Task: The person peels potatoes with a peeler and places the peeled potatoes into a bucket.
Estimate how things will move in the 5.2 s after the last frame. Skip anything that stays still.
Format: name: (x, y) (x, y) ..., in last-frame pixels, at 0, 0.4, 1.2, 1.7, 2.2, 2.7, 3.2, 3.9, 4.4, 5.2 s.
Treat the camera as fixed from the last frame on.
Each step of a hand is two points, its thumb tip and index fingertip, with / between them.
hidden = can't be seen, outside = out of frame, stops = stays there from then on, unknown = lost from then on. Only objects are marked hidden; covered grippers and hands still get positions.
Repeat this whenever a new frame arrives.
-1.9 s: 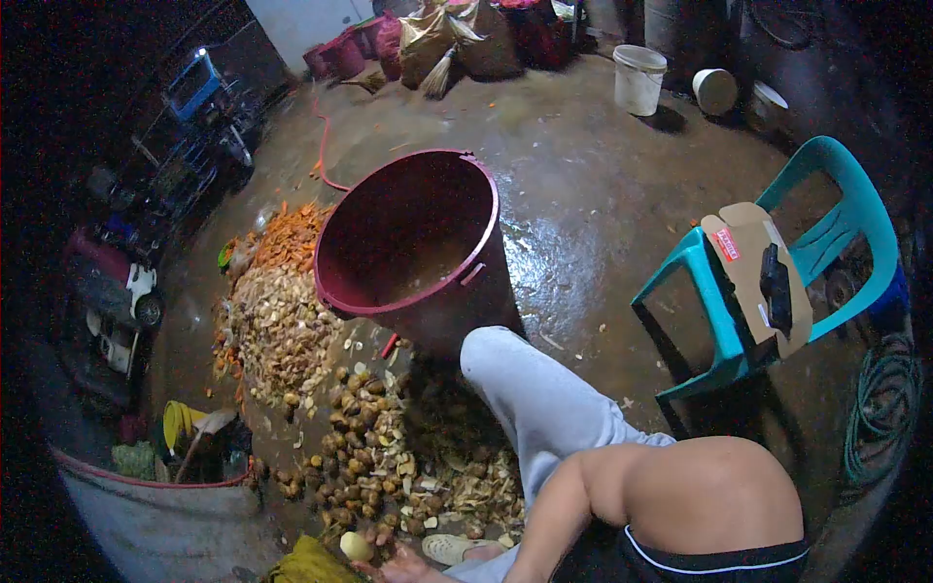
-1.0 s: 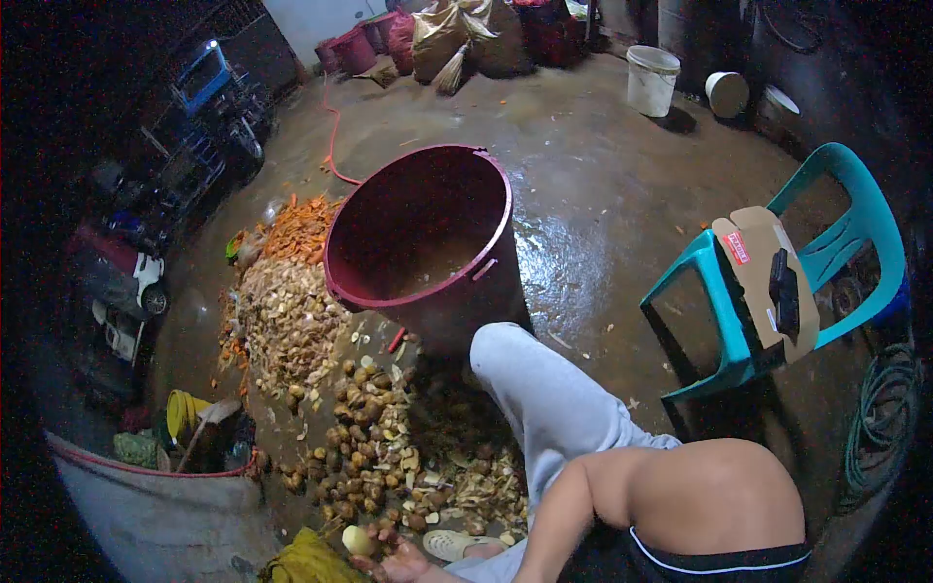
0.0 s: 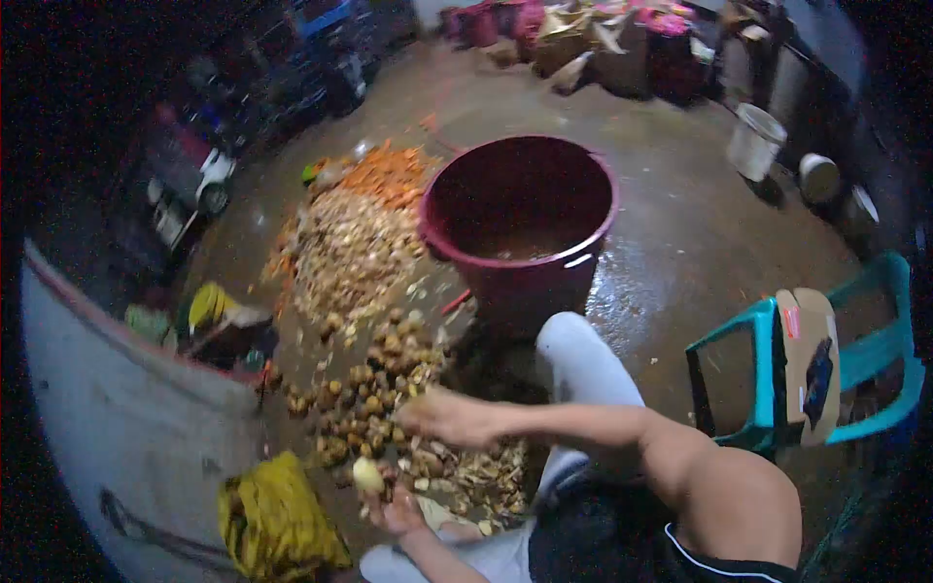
green-handled knife: hidden (412, 409) (409, 441) (413, 453) (417, 430) (416, 433) (427, 441) (440, 544) (436, 540) (447, 530)
peeled pale potato: hidden (381, 465) (400, 463) (398, 457) (386, 458) (398, 456) (372, 461) (185, 531) (191, 531) (203, 511)
right hand: (410, 437)/(404, 420) (420, 415)/(438, 405) (412, 467)/(422, 443) (410, 460)/(433, 453) (411, 424)/(435, 442) (417, 458)/(420, 443) (411, 438)/(421, 448) (448, 539)/(441, 567) (444, 546)/(443, 563) (440, 537)/(446, 548)

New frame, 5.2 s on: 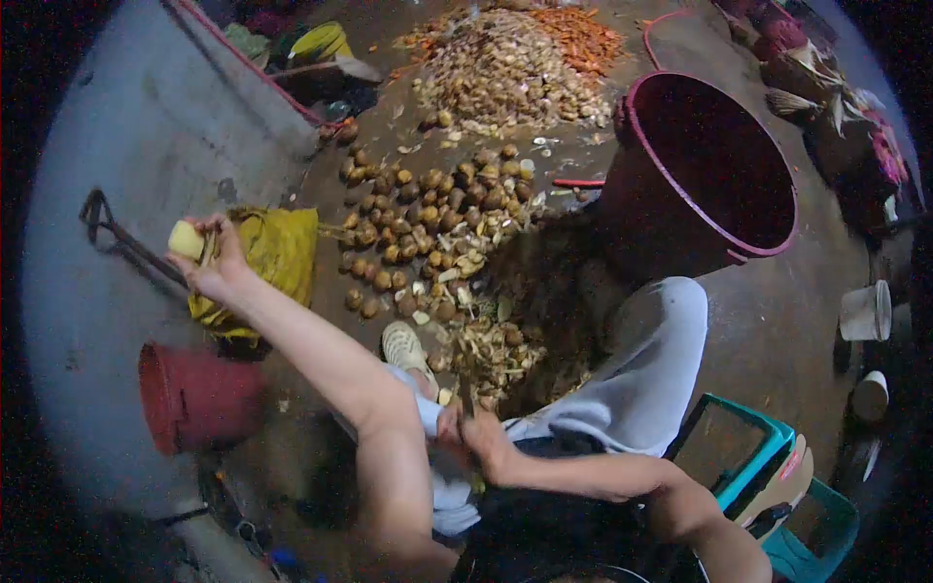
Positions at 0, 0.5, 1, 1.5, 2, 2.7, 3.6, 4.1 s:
green-handled knife: (469, 417) (492, 430) (522, 393) (534, 360) (563, 399) (655, 337) (602, 394) (693, 303)
peeled pale potato: (187, 242) (206, 201) (240, 159) (298, 113) (299, 87) (338, 96) (382, 165) (492, 202)
left hand: (166, 255)/(180, 224) (184, 210)/(205, 178) (218, 162)/(242, 136) (267, 115)/(295, 95) (266, 93)/(296, 69) (307, 97)/(339, 79) (355, 167)/(379, 152) (474, 180)/(490, 184)
right hand: (463, 425)/(449, 432) (483, 439)/(467, 439) (510, 407)/(494, 408) (525, 386)/(508, 379) (561, 414)/(530, 405) (668, 331)/(622, 328) (609, 395)/(559, 389) (704, 306)/(670, 292)

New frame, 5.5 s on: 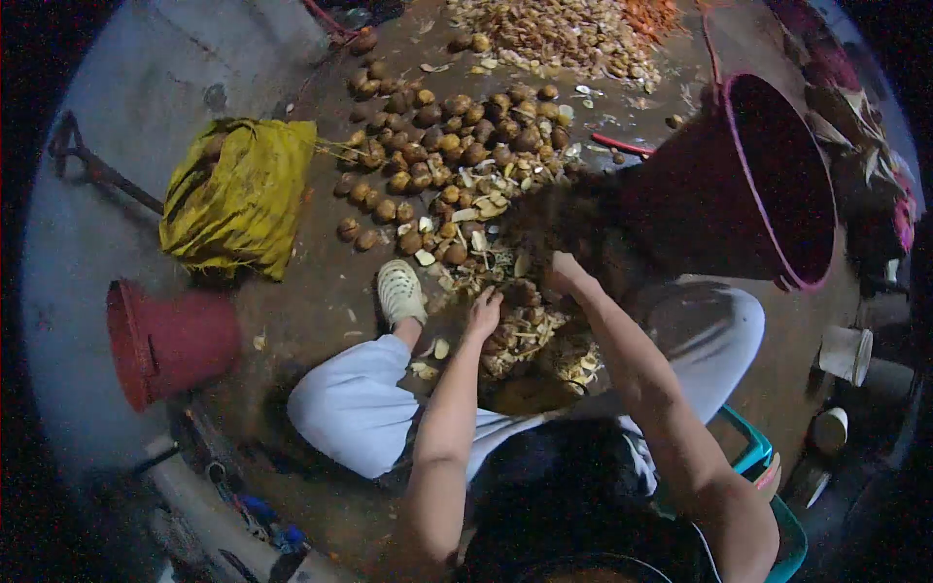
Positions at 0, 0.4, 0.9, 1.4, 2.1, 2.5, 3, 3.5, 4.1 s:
green-handled knife: hidden hidden (517, 230) (568, 198) (561, 220) (557, 247) (556, 233) (550, 274) (550, 282)
brown potato: hidden (456, 252) (458, 244) (563, 183) (522, 242) (532, 244) (518, 250) (545, 267) (546, 274)
left hand: (497, 294)/(489, 291) (466, 261)/(454, 249) (458, 246)/(448, 238) (553, 215)/(536, 175) (505, 271)/(495, 222) (532, 272)/(513, 228) (497, 257)/(512, 232) (550, 298)/(528, 240) (546, 305)/(516, 246)
right hand: (544, 274)/(544, 261) (511, 259)/(510, 247) (532, 248)/(527, 230) (577, 222)/(587, 205) (565, 242)/(572, 236) (568, 269)/(572, 251) (575, 259)/(575, 254) (579, 284)/(578, 260) (577, 289)/(575, 266)

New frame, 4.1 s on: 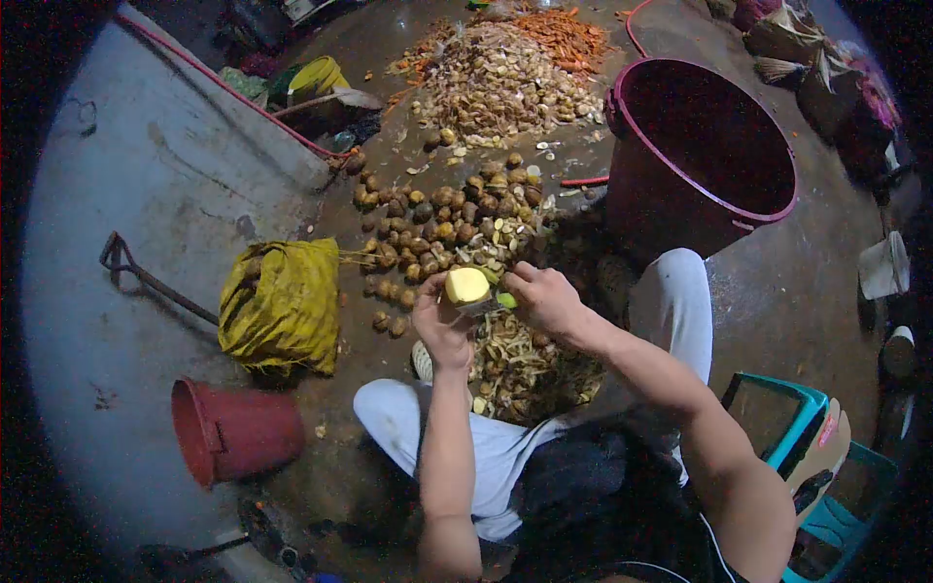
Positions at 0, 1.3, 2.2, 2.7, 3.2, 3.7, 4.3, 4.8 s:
green-handled knife: (496, 300) (521, 265) (538, 265) (522, 275) (509, 229) (525, 236) (476, 258) (521, 264)
large brown potato: hidden hidden hidden (483, 286) (481, 233) (458, 260) (455, 258) (451, 264)
left hand: (470, 306)/(446, 276) (471, 313)/(452, 271) (484, 297)/(474, 292) (486, 285)/(475, 280) (491, 239)/(469, 219) (471, 273)/(442, 243) (464, 272)/(440, 254) (433, 275)/(440, 246)
right hand: (520, 300)/(510, 282) (549, 272)/(549, 266) (562, 263)/(539, 255) (543, 270)/(534, 267) (538, 241)/(526, 220) (555, 252)/(545, 244) (505, 265)/(491, 250) (538, 267)/(532, 247)

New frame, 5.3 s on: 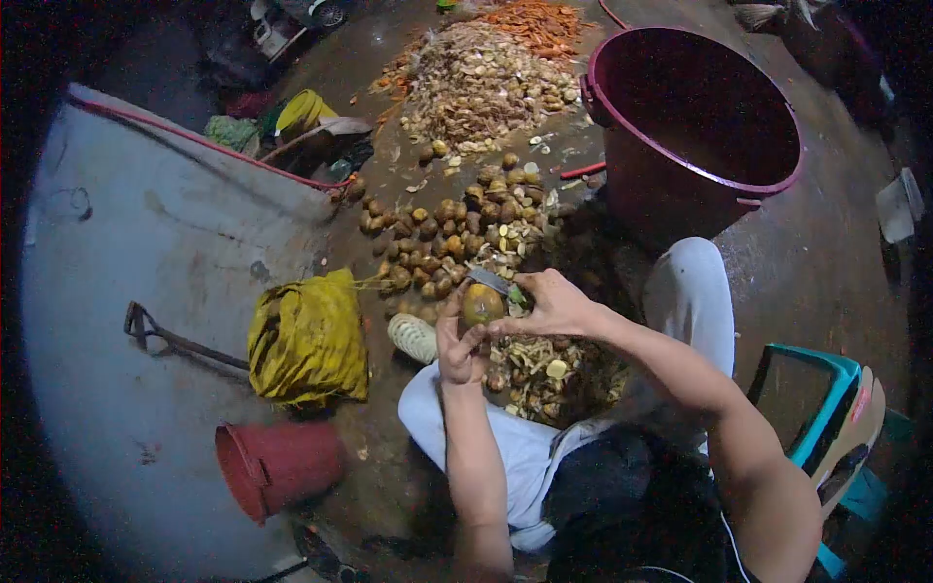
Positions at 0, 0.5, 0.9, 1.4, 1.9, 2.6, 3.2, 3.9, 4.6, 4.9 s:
green-handled knife: (507, 289) (517, 290) (509, 302) (510, 291) (513, 297) (510, 291) (512, 303) (514, 314) (512, 303) (506, 321)
large brown potato: (483, 305) (498, 312) (489, 313) (481, 310) (492, 320) (488, 318) (490, 309) (494, 316) (491, 326) (483, 314)
left hand: (484, 329)/(472, 283) (502, 342)/(489, 286) (493, 338)/(477, 290) (482, 332)/(468, 288) (494, 346)/(480, 292) (497, 344)/(481, 291) (490, 338)/(476, 290) (493, 343)/(481, 295) (497, 351)/(478, 296) (491, 341)/(467, 298)
right hand: (497, 333)/(522, 299) (506, 344)/(539, 306) (500, 342)/(540, 307) (495, 326)/(522, 300) (503, 356)/(534, 309) (502, 350)/(517, 298) (499, 334)/(523, 302) (506, 352)/(531, 310) (505, 360)/(535, 313) (500, 345)/(538, 312)

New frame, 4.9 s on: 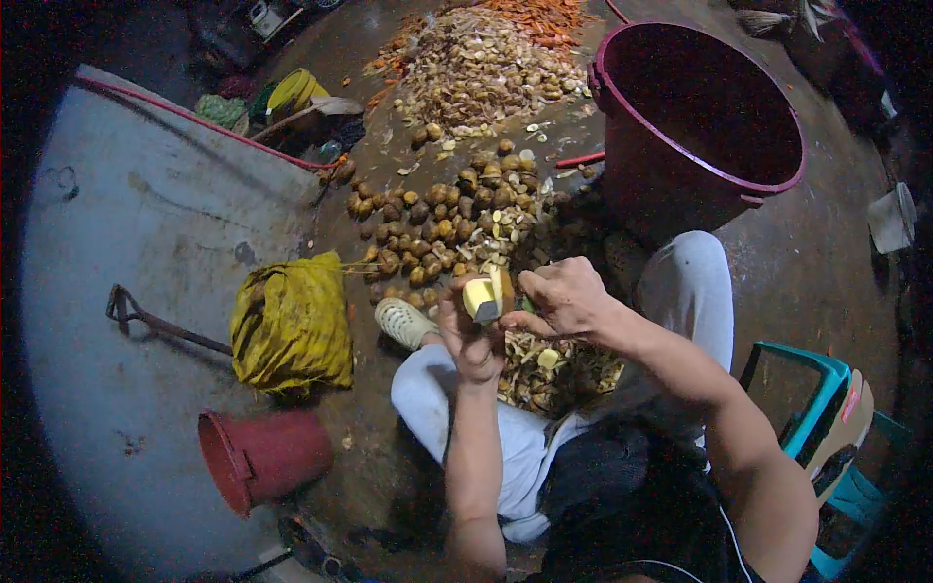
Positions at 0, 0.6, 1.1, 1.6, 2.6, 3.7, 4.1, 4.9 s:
green-handled knife: (510, 306) (514, 283) (510, 306) (519, 280) (520, 286) (517, 293) (520, 257) (509, 260)
left hand: (495, 326)/(470, 280) (496, 338)/(477, 280) (498, 320)/(468, 277) (499, 336)/(480, 281) (507, 335)/(490, 285) (493, 326)/(480, 284) (496, 309)/(459, 293) (489, 316)/(457, 299)
right hand: (504, 331)/(543, 297) (509, 347)/(537, 295) (507, 328)/(542, 296) (511, 341)/(542, 293) (508, 340)/(541, 299) (504, 325)/(534, 289) (520, 253)/(545, 283) (506, 267)/(519, 289)

